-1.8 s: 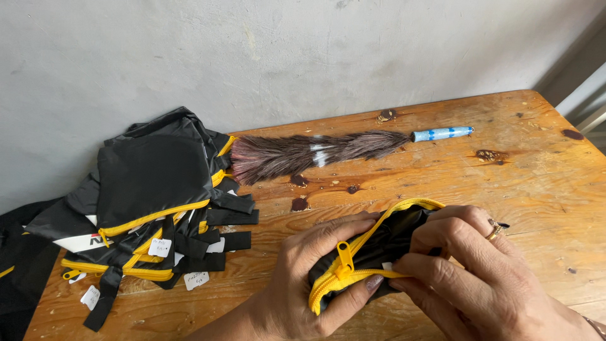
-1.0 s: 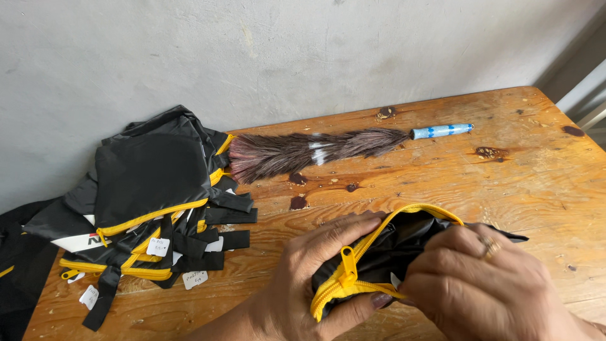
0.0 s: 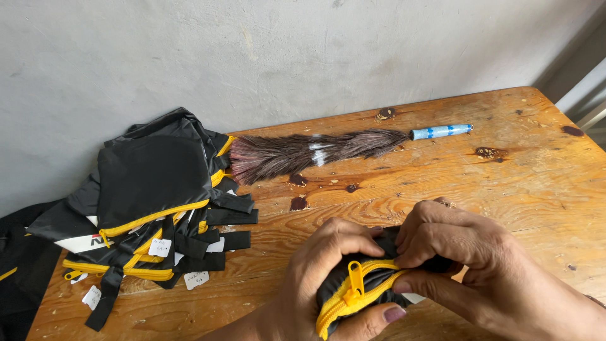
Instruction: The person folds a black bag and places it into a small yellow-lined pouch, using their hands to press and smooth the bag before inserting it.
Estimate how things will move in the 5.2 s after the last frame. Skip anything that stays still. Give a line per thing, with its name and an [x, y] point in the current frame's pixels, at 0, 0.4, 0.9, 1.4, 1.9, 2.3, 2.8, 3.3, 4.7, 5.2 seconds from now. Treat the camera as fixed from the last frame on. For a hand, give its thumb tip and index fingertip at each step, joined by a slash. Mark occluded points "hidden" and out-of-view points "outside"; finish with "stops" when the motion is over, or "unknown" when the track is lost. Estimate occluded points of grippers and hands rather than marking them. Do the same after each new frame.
black pouch with yellow zipper: [379, 275] [373, 276] [378, 282] [378, 267] [386, 267] [392, 269] [388, 270] [393, 267] [392, 259] [407, 263]
left hand: [396, 315]/[380, 255] [389, 298]/[386, 261] [390, 305]/[393, 265] [381, 284]/[383, 247] [393, 306]/[390, 255] [402, 317]/[391, 242] [394, 299]/[395, 250] [391, 296]/[395, 257] [377, 274]/[383, 250] [394, 312]/[402, 264]
right hand: [396, 289]/[410, 284] [397, 286]/[379, 274] [401, 294]/[370, 278] [402, 290]/[376, 266] [407, 291]/[389, 276] [399, 305]/[390, 281] [396, 307]/[382, 285] [395, 300]/[394, 273] [403, 289]/[408, 238] [385, 317]/[395, 293]

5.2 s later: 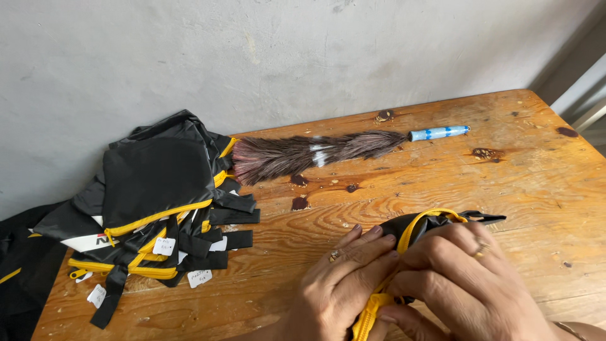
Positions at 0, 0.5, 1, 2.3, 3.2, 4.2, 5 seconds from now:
black pouch with yellow zipper: [402, 260] [405, 259] [407, 267] [383, 248] [365, 225] [378, 242] [381, 246]
left hand: [390, 307]/[398, 262] [398, 312]/[409, 271] [398, 300]/[400, 266] [397, 303]/[355, 243] [369, 266]/[359, 212] [383, 293]/[353, 242] [372, 297]/[352, 237]
right hand: [381, 312]/[392, 290] [396, 315]/[422, 313] [418, 277]/[449, 295] [396, 285]/[378, 253] [387, 260]/[363, 240] [385, 273]/[383, 270] [388, 285]/[381, 276]

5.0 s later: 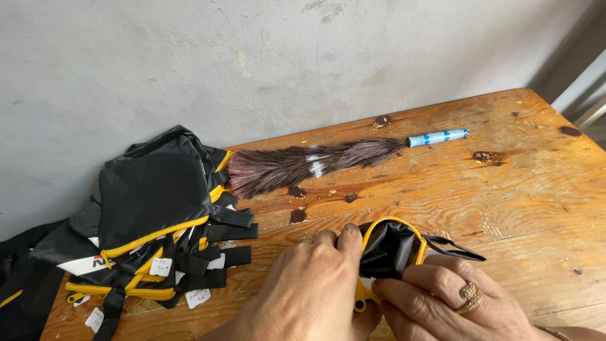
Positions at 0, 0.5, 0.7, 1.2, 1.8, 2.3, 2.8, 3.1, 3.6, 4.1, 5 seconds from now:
black pouch with yellow zipper: [381, 263] [384, 266] [386, 264] [387, 264] [382, 255] [387, 255] [382, 251] [385, 248] [382, 254] [377, 257] [392, 274]
left hand: [374, 316]/[351, 252] [392, 316]/[372, 249] [390, 310]/[381, 256] [397, 303]/[378, 262] [388, 287]/[381, 240] [392, 286]/[392, 242] [377, 276]/[374, 251] [369, 279]/[372, 261] [372, 278]/[371, 258] [375, 282]/[387, 248] [382, 320]/[418, 256]
right hand: [390, 307]/[381, 298] [401, 305]/[390, 298] [395, 304]/[382, 296] [387, 289]/[393, 269] [387, 279]/[391, 231] [386, 275]/[395, 252] [393, 266]/[377, 239] [389, 283]/[363, 265] [396, 282]/[369, 261] [403, 276]/[388, 261] [436, 266]/[436, 268]

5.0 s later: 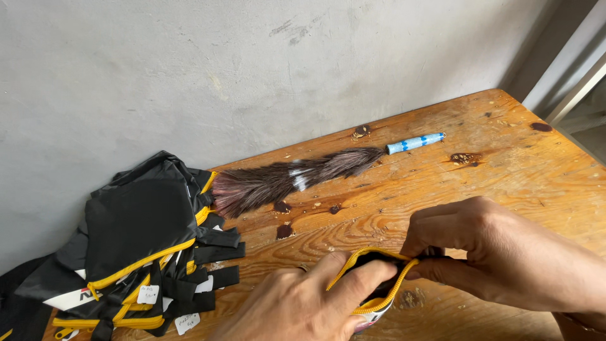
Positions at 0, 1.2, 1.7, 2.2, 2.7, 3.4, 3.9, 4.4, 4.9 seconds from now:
black pouch with yellow zipper: [369, 284] [390, 299] [367, 301] [383, 270] [385, 279] [360, 299] [379, 301] [374, 296] [385, 336]
left hand: [363, 331]/[393, 264] [397, 339]/[409, 294] outside/[357, 249] [368, 321]/[367, 262] [374, 328]/[362, 259] [338, 308]/[346, 242] [358, 334]/[344, 282] [356, 287]/[360, 239] [356, 266]/[356, 235]
right hand: [409, 273]/[410, 275] outside/[375, 247] [393, 291]/[388, 288] [363, 324]/[383, 292] [427, 238]/[461, 251] [399, 277]/[380, 234] [413, 229]/[398, 234] [409, 213]/[382, 200] [359, 278]/[345, 234]

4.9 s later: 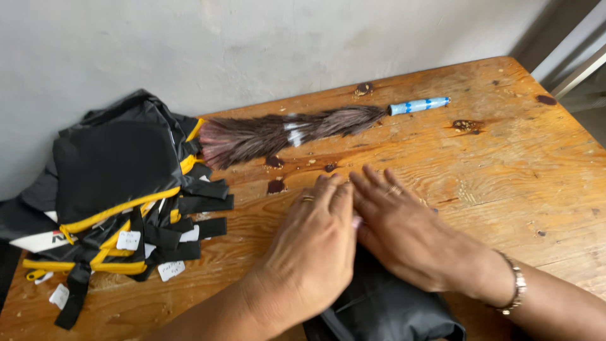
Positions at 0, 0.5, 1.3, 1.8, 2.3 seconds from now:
black pouch with yellow zipper: [374, 289] [358, 283] [345, 277] [356, 265] [343, 259]
left hand: [352, 221]/[354, 191] [417, 335]/[391, 234] outside/[402, 264] [385, 315]/[301, 210] [338, 245]/[338, 227]
right hand: [352, 234]/[341, 190] [355, 304]/[342, 223] [341, 275]/[334, 222] [403, 247]/[425, 197] [381, 283]/[404, 210]

